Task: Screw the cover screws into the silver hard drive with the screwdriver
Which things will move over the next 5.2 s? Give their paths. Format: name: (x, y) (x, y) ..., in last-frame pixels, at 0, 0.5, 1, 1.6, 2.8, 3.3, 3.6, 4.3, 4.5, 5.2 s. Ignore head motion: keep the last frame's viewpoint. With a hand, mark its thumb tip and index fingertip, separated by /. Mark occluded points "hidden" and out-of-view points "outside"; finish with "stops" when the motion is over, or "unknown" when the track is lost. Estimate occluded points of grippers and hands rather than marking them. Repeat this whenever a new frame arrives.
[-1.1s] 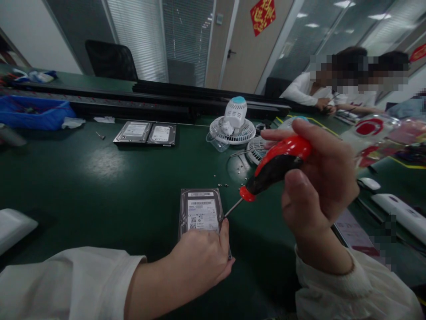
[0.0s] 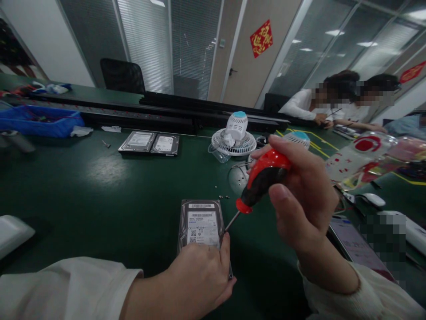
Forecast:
left hand: (237, 281)/(229, 236) (233, 279)/(228, 235) stops
right hand: (267, 191)/(273, 140) (267, 185)/(274, 129) (260, 193)/(274, 149) (262, 170)/(266, 152) (259, 163)/(257, 170) (260, 160)/(248, 169) (255, 163)/(243, 166) (264, 163)/(247, 171) (265, 160)/(256, 175) (264, 165)/(248, 174)

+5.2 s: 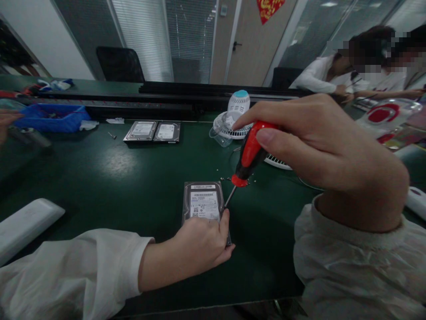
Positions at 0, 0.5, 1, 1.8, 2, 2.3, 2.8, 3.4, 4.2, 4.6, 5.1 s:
right hand: (250, 135)/(239, 149) (242, 135)/(239, 141) (248, 133)/(242, 149) (252, 138)/(238, 145) (245, 133)/(252, 154) (241, 133)/(244, 143) (255, 122)/(242, 144) (245, 134)/(254, 148) (253, 131)/(242, 142) (255, 138)/(244, 147) (245, 131)/(247, 144)

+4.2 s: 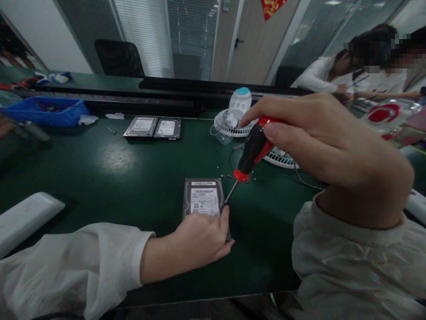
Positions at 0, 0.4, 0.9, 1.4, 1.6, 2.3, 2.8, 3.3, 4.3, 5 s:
right hand: (258, 127)/(245, 139) (259, 134)/(247, 143) (250, 127)/(250, 140) (252, 125)/(245, 140) (256, 129)/(241, 135) (253, 128)/(243, 141) (249, 136)/(245, 141) (255, 129)/(255, 147) (247, 133)/(256, 145) (247, 133)/(250, 138)

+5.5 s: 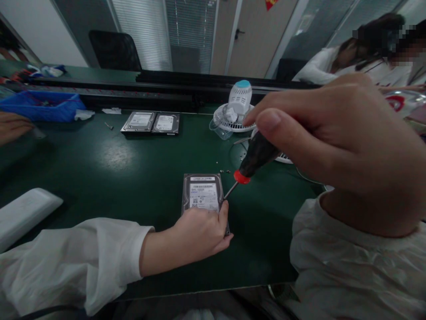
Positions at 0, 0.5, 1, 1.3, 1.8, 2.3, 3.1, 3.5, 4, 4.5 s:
red and black screwdriver: (254, 157) (247, 150) (239, 149) (239, 147) (251, 151) stops
right hand: (255, 121)/(260, 143) (251, 122)/(240, 130) (235, 115)/(224, 128) (236, 115)/(218, 121) (251, 123)/(235, 125) (240, 130)/(232, 126) (249, 120)/(242, 133) (244, 126)/(246, 128) (246, 135)/(240, 134) (254, 134)/(238, 130)

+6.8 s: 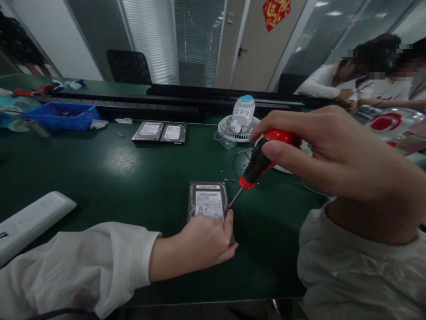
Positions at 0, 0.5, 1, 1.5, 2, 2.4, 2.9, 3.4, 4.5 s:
right hand: (261, 147)/(258, 155) (267, 152)/(257, 156) (259, 144)/(253, 146) (259, 149)/(263, 157) (261, 148)/(255, 161) (267, 143)/(260, 156) (265, 148)/(249, 151) (255, 150)/(252, 146) (262, 143)/(263, 152)

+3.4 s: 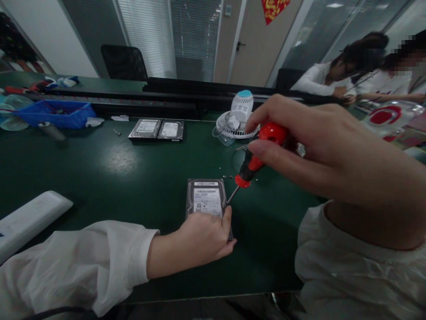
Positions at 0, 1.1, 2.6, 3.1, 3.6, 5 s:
right hand: (251, 144)/(249, 141) (258, 137)/(260, 147) (245, 133)/(241, 139) (248, 133)/(248, 142) (253, 143)/(246, 145) (255, 138)/(243, 143)

